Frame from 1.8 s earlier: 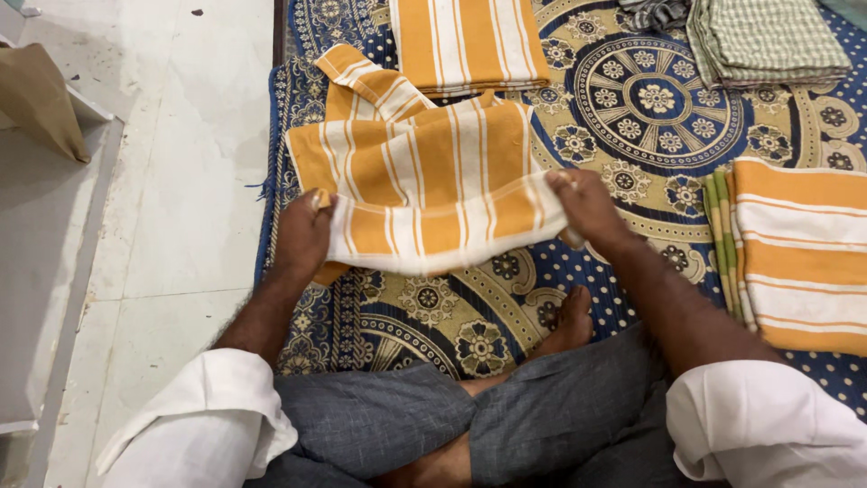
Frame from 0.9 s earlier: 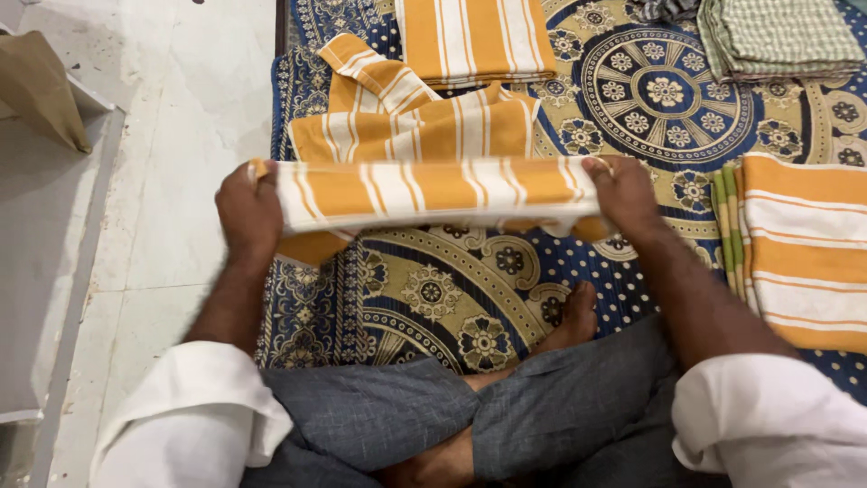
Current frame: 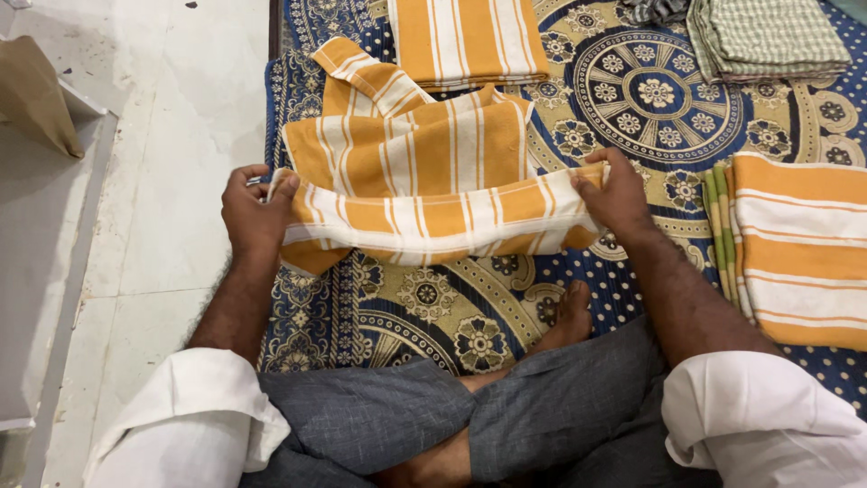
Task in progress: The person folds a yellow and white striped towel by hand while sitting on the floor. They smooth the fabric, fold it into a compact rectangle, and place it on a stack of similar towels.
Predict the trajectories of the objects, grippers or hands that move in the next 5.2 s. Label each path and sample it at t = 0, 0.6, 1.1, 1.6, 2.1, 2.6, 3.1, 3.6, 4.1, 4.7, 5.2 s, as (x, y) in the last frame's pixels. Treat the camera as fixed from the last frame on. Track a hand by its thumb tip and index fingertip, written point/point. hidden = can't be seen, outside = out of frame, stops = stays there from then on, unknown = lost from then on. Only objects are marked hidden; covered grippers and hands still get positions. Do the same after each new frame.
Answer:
yellow and white striped towel: (427, 176) (420, 167) (421, 175) (422, 167) (420, 177) (426, 183) (423, 175) (430, 183) (448, 185) (450, 186) (450, 249)
left hand: (293, 181)/(269, 173) (224, 173)/(230, 175) (246, 178)/(259, 182) (214, 180)/(223, 188) (246, 181)/(251, 189) (368, 209)/(368, 211) (450, 282)/(456, 270) (382, 260)/(383, 249) (433, 256)/(433, 259) (419, 277)/(425, 215) (409, 308)/(405, 304)
right hand: (578, 181)/(589, 166) (632, 153)/(619, 158) (618, 148)/(610, 160) (658, 125)/(640, 145) (623, 146)/(613, 168) (548, 185)/(546, 162) (451, 295)/(429, 255) (554, 158)/(540, 171) (509, 202)/(514, 153) (473, 244)/(457, 241) (556, 168)/(537, 176)

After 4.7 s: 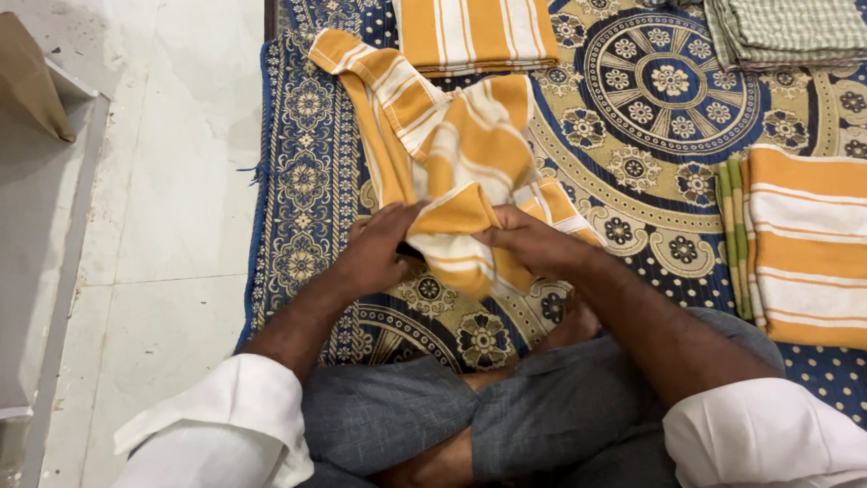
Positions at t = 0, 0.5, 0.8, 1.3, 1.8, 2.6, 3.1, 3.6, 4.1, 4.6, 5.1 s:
yellow and white striped towel: (454, 176) (454, 241) (449, 249) (450, 299) (425, 118) (448, 224) (449, 198) (429, 229) (410, 233) (459, 179) (447, 147)
left hand: (423, 269)/(428, 207) (413, 301)/(409, 296) (395, 290)/(409, 230) (412, 336)/(425, 322) (322, 185)/(295, 140) (393, 300)/(400, 284) (367, 301)/(395, 250) (379, 305)/(406, 268) (363, 263)/(364, 229) (345, 252)/(335, 237) (294, 211)/(290, 185)
right hand: (477, 235)/(461, 233) (562, 157)/(543, 165) (519, 174)/(518, 158) (489, 308)/(482, 264) (512, 192)/(524, 149) (551, 217)/(547, 217) (618, 114)/(588, 111) (529, 239)/(532, 190) (491, 259)/(470, 235) (568, 199)/(580, 170) (554, 201)/(555, 189)

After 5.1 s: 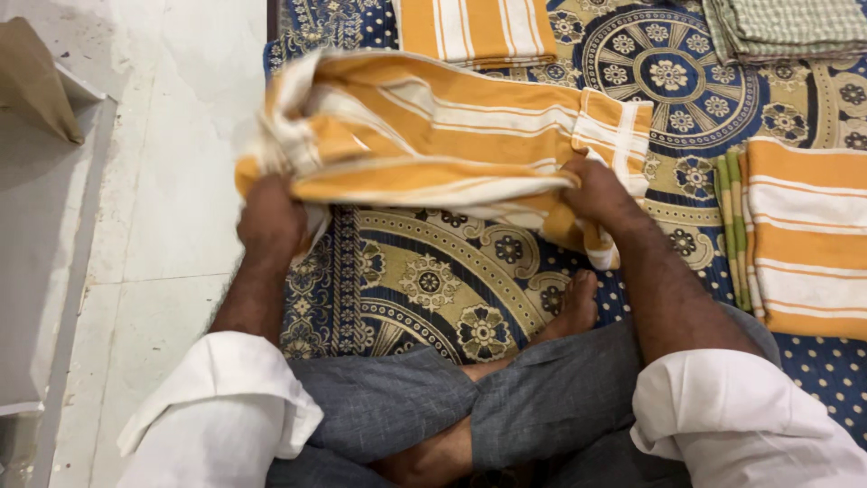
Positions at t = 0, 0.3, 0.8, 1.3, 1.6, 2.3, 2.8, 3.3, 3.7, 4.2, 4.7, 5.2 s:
yellow and white striped towel: (447, 142) (458, 154) (434, 164) (430, 170) (433, 154) (443, 166) (488, 149) (496, 105) (407, 175) (426, 169) (439, 165) (446, 158)
left hand: (294, 205)/(290, 179) (252, 177)/(257, 172) (344, 232)/(328, 180) (423, 261)/(433, 249) (375, 185)/(378, 182) (353, 159)/(344, 162) (410, 200)/(405, 199) (340, 161)/(345, 145) (380, 227)/(389, 217) (371, 177)/(364, 186) (321, 148)/(321, 163) (326, 146)/(320, 162)
right hand: (554, 196)/(555, 185) (541, 198)/(542, 179) (528, 215)/(518, 206) (520, 228)/(506, 220) (548, 170)/(560, 160) (539, 303)/(528, 280) (711, 106)/(710, 82) (676, 113)/(689, 72) (627, 187)/(609, 174) (576, 211)/(557, 201) (584, 143)/(574, 149) (595, 134)/(587, 137)

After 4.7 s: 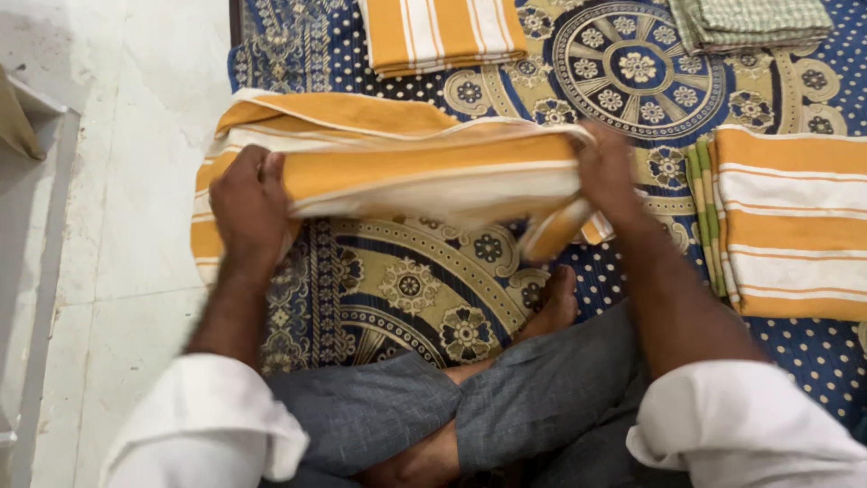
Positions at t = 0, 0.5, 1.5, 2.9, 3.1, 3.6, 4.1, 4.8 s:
yellow and white striped towel: (406, 169) (412, 162) (393, 187) (412, 203) (413, 209) (413, 202) (430, 192) (414, 193)
left hand: (282, 157)/(284, 172) (287, 155)/(283, 171) (438, 231)/(437, 231) (288, 156)/(296, 177) (385, 206)/(384, 234) (354, 184)/(362, 211) (339, 171)/(346, 172) (433, 231)/(440, 221)
right hand: (550, 142)/(542, 148) (560, 133)/(553, 136) (452, 286)/(427, 236) (494, 164)/(489, 171) (477, 205)/(470, 200) (508, 176)/(494, 167) (589, 126)/(580, 117) (433, 270)/(417, 204)

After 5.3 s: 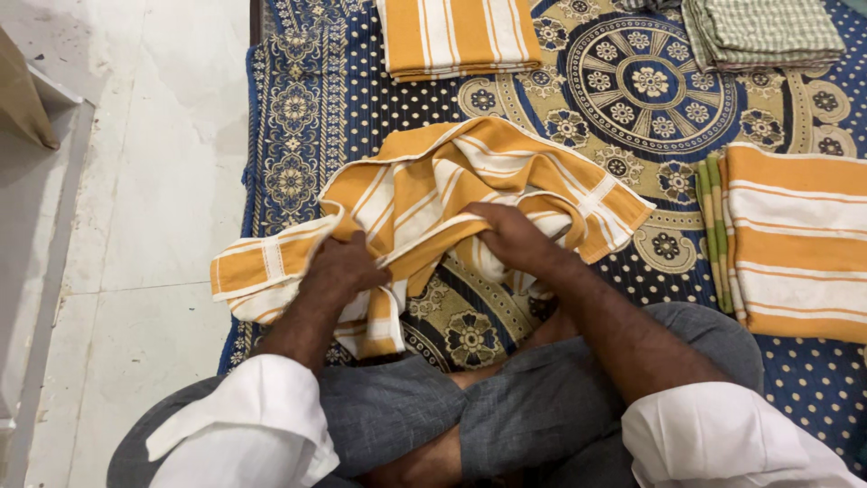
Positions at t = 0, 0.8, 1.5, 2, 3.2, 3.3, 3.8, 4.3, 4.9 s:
yellow and white striped towel: (427, 210) (466, 192) (428, 212) (456, 194) (464, 192) (463, 196) (462, 189) (470, 206) (456, 199)
left hand: (388, 282)/(358, 238) (356, 221)/(366, 203) (268, 129)/(273, 141) (326, 153)/(328, 168) (341, 161)/(337, 172) (359, 171)/(354, 178) (456, 259)/(477, 238) (371, 179)/(372, 174) (327, 138)/(327, 156)
right hand: (471, 228)/(453, 216) (464, 250)/(453, 216) (476, 285)/(464, 272) (527, 164)/(523, 159) (532, 188)/(529, 181) (525, 201)/(528, 183) (473, 255)/(453, 224) (517, 168)/(523, 173) (498, 167)/(507, 178)

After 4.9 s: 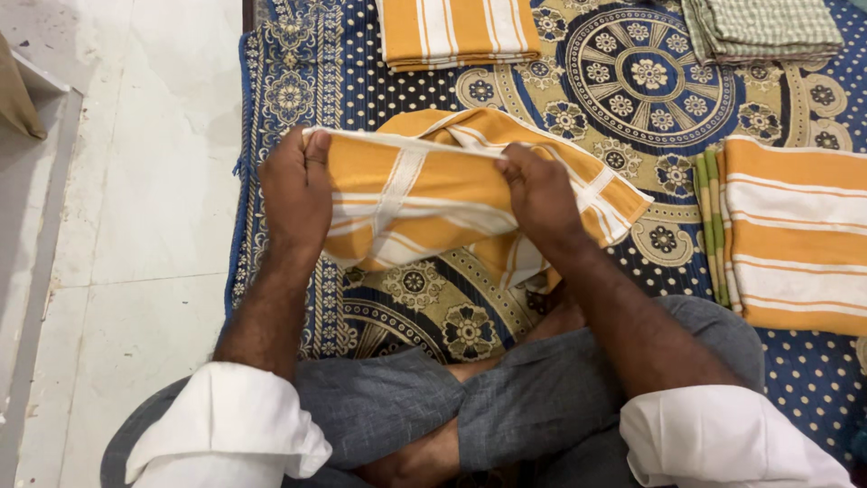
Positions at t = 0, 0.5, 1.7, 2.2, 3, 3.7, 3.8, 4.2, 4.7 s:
yellow and white striped towel: (454, 192) (455, 203) (471, 198) (479, 192) (475, 196) (426, 298) (426, 294) (441, 120) (451, 187)
left hand: (322, 128)/(322, 147) (350, 143)/(358, 146) (424, 247)/(418, 224) (346, 219)/(339, 209) (411, 226)/(415, 229) (498, 385)/(503, 385) (494, 376)/(492, 376) (442, 250)/(436, 247) (351, 204)/(345, 208)
right hand: (497, 160)/(506, 172) (485, 179)/(491, 186) (498, 186)/(485, 179) (593, 121)/(580, 125) (503, 231)/(506, 218) (467, 293)/(454, 278) (453, 267)/(443, 257) (509, 162)/(504, 153) (598, 171)/(591, 181)

